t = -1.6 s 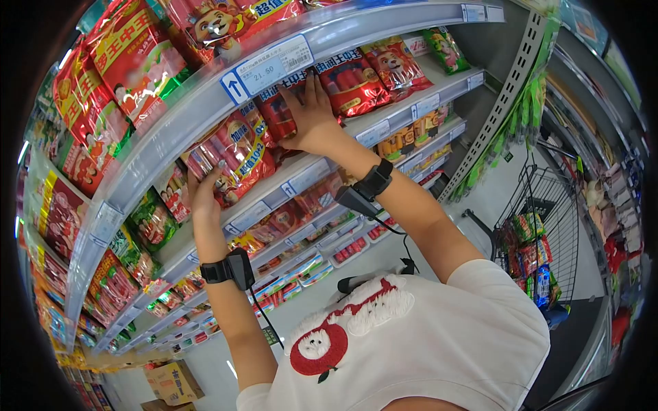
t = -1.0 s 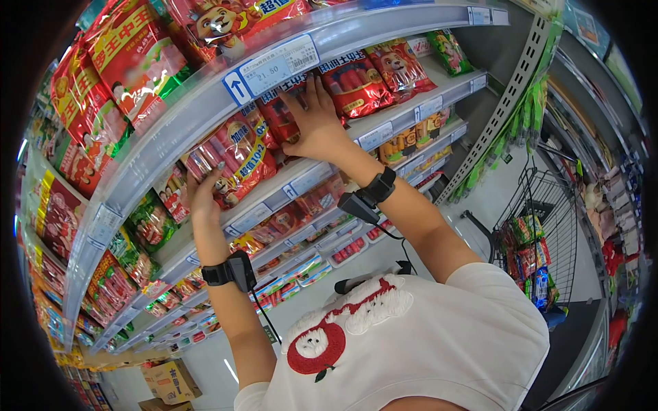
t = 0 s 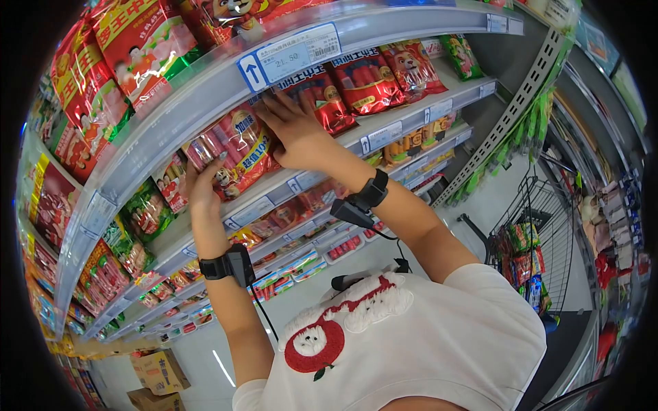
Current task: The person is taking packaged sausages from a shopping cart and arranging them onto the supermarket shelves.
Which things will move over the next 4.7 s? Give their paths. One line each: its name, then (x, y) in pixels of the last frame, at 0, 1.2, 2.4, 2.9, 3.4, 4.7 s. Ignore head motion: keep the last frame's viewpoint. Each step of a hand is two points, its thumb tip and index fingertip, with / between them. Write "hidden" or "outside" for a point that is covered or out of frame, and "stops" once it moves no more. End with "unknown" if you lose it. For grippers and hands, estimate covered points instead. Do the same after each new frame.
left hand: (221, 159)/(206, 144) (216, 163)/(200, 146) (215, 162)/(204, 149) (222, 150)/(193, 139) (227, 150)/(195, 139) (217, 138)/(192, 123)
right hand: (280, 145)/(262, 108) (284, 137)/(279, 80) (272, 137)/(269, 102) (264, 157)/(266, 104) (267, 156)/(263, 102) (256, 150)/(238, 100)

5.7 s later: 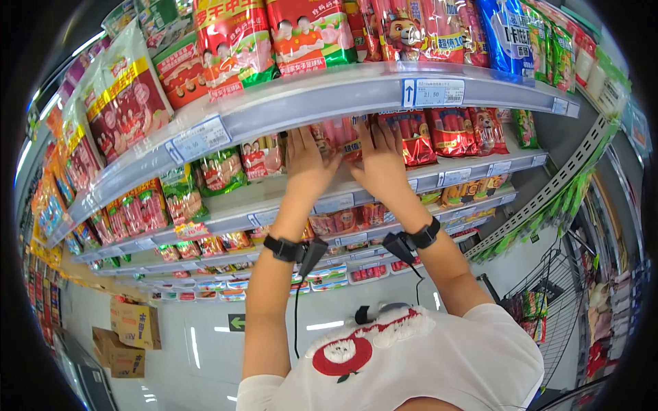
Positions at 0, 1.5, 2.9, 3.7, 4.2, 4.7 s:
green sausage pack: hidden (535, 369) (521, 364) (571, 348) (556, 350) (504, 357)
left hand: (337, 153)/(300, 120) (537, 357)/(540, 353) (524, 357)/(522, 352) (567, 362)/(570, 360) (539, 387)/(559, 380) (486, 396)/(500, 398)
right hand: (352, 162)/(364, 118) (529, 380)/(528, 377) (513, 380)/(516, 380) (551, 356)/(556, 350) (535, 348)/(535, 337) (487, 345)/(483, 332)

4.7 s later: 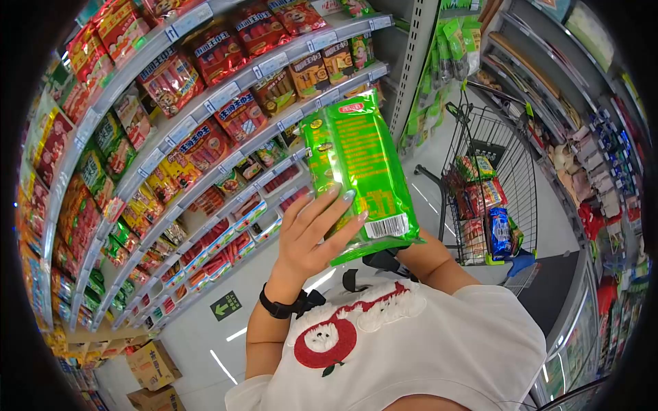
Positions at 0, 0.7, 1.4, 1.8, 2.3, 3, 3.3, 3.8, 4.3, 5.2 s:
green sausage pack: (359, 175) (407, 82) (409, 14) outside outside (358, 1) outside outside stops
left hand: (349, 225)/(360, 217) (400, 90)/(401, 76) (408, 38)/(405, 19) (385, 29)/outside outside outside outside outside (350, 6)/outside (357, 8)/outside
right hand: (360, 184)/(350, 173) (397, 92)/(386, 87) (427, 16)/(403, 8) outside outside outside outside outside outside (364, 12)/outside

